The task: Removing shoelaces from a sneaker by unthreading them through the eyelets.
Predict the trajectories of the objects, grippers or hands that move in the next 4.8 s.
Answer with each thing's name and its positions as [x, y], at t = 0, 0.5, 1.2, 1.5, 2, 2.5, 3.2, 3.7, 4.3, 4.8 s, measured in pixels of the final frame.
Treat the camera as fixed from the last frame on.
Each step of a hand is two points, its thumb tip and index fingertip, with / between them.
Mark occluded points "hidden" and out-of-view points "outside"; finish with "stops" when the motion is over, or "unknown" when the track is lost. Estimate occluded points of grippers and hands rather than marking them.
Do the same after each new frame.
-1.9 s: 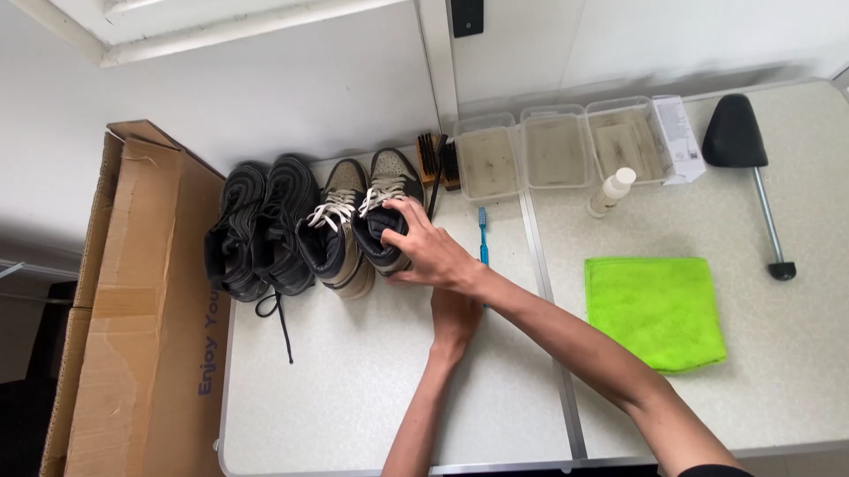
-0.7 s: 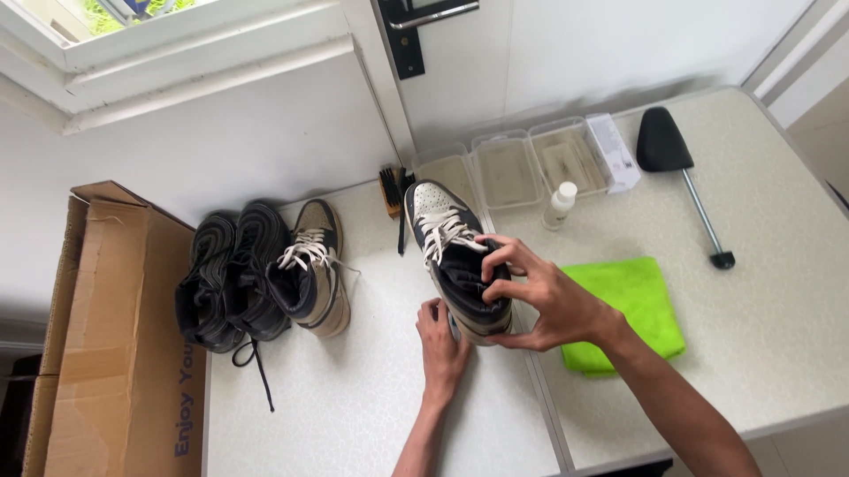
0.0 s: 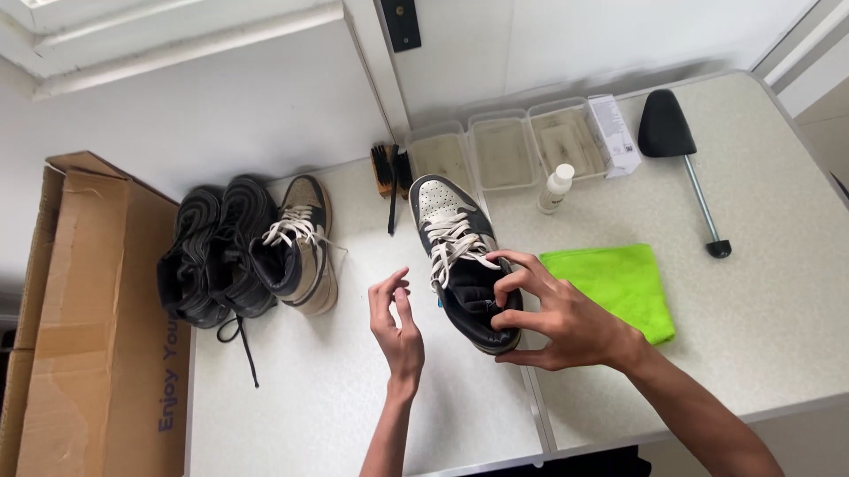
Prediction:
black and grey sneaker: [463, 262] [501, 297] [513, 291] [513, 293] [509, 288] [513, 282] [511, 284] [511, 278] [499, 288] [501, 283]
off-white shoelace: [454, 242] [493, 279] [499, 276] [503, 276] [499, 270] [503, 261] [502, 264] stops
left hand: [398, 288]/[407, 269] [480, 304]/[483, 296] [483, 307]/[482, 314] [494, 306]/[493, 316] [447, 248]/[457, 253] [502, 276]/[488, 225] [463, 230]/[473, 248] [532, 297]/[523, 291] [472, 238]/[478, 244] [479, 254]/[487, 262]
right hand: [495, 352]/[496, 331] [521, 387]/[523, 369] [527, 349]/[515, 281] [536, 320]/[529, 282] [531, 317]/[527, 294] [527, 284]/[517, 289] [543, 297]/[539, 290] [532, 309]/[535, 251] [529, 308]/[523, 255] [522, 293]/[571, 267]

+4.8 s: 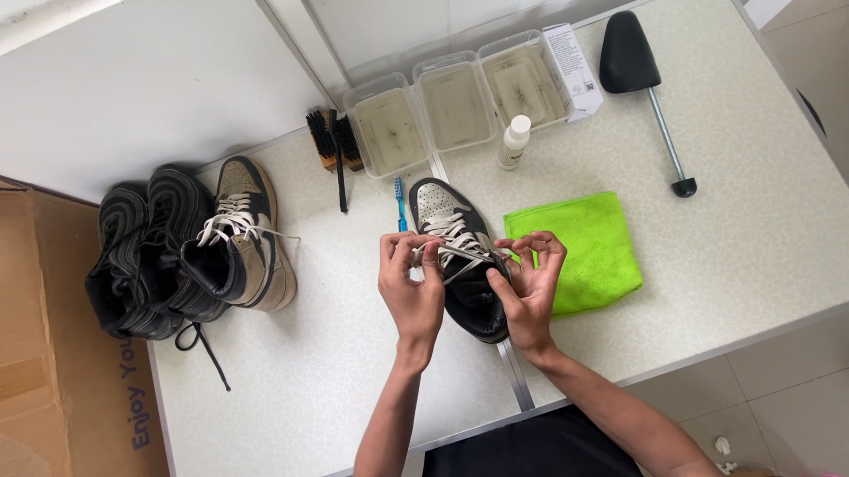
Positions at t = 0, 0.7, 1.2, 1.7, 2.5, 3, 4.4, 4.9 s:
off-white shoelace: [454, 244] [456, 239] [447, 228] [440, 227] [433, 228] [432, 229] [442, 234] [442, 237]
left hand: [432, 237]/[442, 245] [438, 236]/[446, 240] [486, 271]/[476, 245] [465, 266]/[488, 230] [462, 255]/[479, 232] [457, 255]/[491, 237] [456, 237]/[472, 216] [370, 225]/[388, 197]
right hand: [484, 269]/[532, 236] [493, 270]/[543, 234] [500, 250]/[471, 261] [496, 268]/[479, 261] [487, 276]/[475, 263] [480, 264]/[477, 260] [474, 256]/[474, 257] [488, 260]/[483, 261]

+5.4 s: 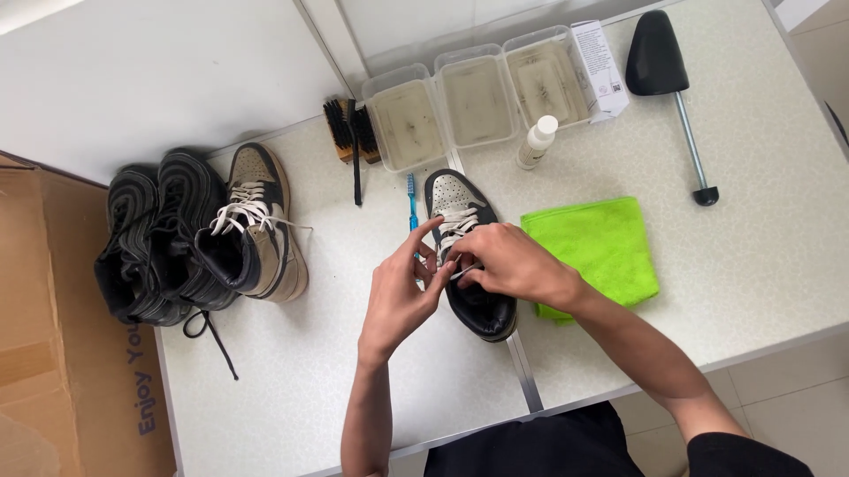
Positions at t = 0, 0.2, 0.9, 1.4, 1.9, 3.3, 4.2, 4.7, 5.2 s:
off-white shoelace: [456, 228] [455, 224] [462, 232] [460, 224] [463, 225] [464, 224] [463, 225] [472, 222] [473, 219]
left hand: [453, 266]/[442, 218] [460, 292]/[460, 237] [463, 296]/[452, 230] [458, 289]/[449, 222] [456, 288]/[447, 233] [450, 278]/[444, 265] [445, 271]/[445, 264] [474, 250]/[483, 237] [482, 266]/[481, 262]
right hand: [461, 286]/[463, 268] [457, 265]/[461, 262] [474, 244]/[468, 231] [457, 245]/[458, 252] [478, 231]/[481, 235] [453, 270]/[450, 267] [464, 262]/[473, 260] [528, 228]/[504, 215] [495, 245]/[503, 275]

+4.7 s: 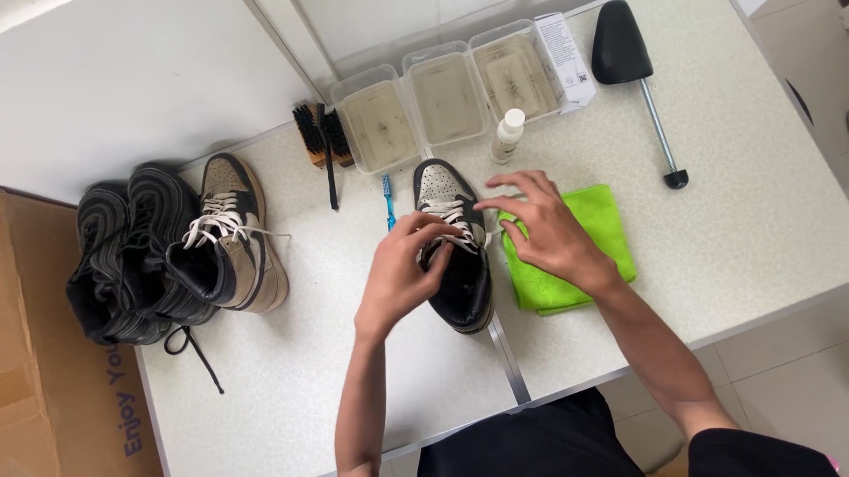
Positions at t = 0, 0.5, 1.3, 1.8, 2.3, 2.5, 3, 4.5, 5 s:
off-white shoelace: [448, 219] [451, 215] [452, 215] [445, 226] [438, 207] [440, 207] [442, 204] [438, 219] [425, 221]
left hand: [451, 246]/[460, 233] [463, 262]/[462, 258] [471, 253]/[466, 237] [398, 214]/[393, 223] [468, 249]/[460, 234] [470, 244]/[468, 247] [458, 230]/[451, 238] [376, 204]/[341, 184] [436, 263]/[428, 171]
right hand: [504, 221]/[480, 210] [473, 241]/[482, 269] [497, 232]/[493, 262] [479, 232]/[486, 265] [470, 216]/[476, 251] [474, 219]/[487, 254] [472, 223]/[479, 253] [472, 231]/[470, 236] [432, 235]/[430, 228]

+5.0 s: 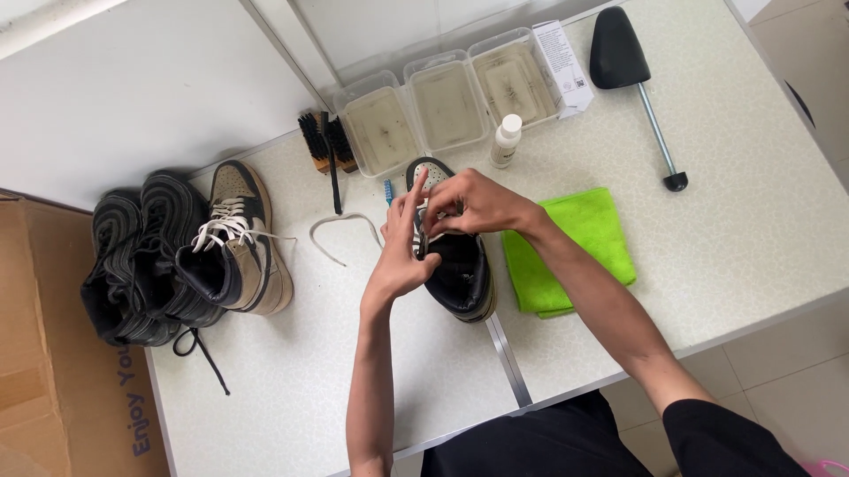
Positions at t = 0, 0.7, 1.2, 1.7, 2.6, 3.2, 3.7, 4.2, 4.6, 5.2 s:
left hand: [432, 264]/[425, 173] [428, 255]/[449, 242] [421, 255]/[421, 239] [421, 254]/[426, 236] [425, 239]/[420, 237] [424, 245]/[424, 232] [422, 265]/[431, 247] [428, 271]/[426, 249] [426, 261]/[425, 248] [418, 263]/[420, 251]
right hand: [429, 237]/[427, 230] [445, 220]/[441, 207] [440, 257]/[420, 219] [433, 223]/[439, 223] [434, 254]/[427, 240] [433, 227]/[442, 230] [439, 240]/[441, 241] [438, 231]/[441, 232] [451, 237]/[439, 229] [422, 252]/[430, 253]

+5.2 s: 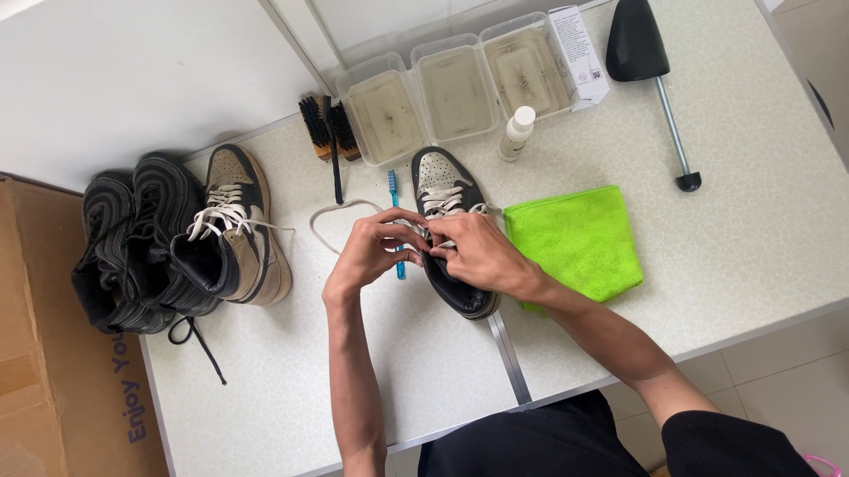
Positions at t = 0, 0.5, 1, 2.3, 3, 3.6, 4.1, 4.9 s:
left hand: [425, 262]/[428, 249] [429, 254]/[430, 246] [427, 254]/[432, 250] [459, 233]/[457, 230] [407, 192]/[422, 205] [460, 234]/[461, 216] [460, 244]/[462, 221] [387, 199]/[397, 198]
right hand: [430, 251]/[439, 251] [435, 242]/[448, 245] [440, 246]/[452, 246] [480, 216]/[472, 221] [476, 206]/[471, 215] [473, 226]/[469, 216] [472, 226]/[473, 215] [468, 229]/[463, 219]

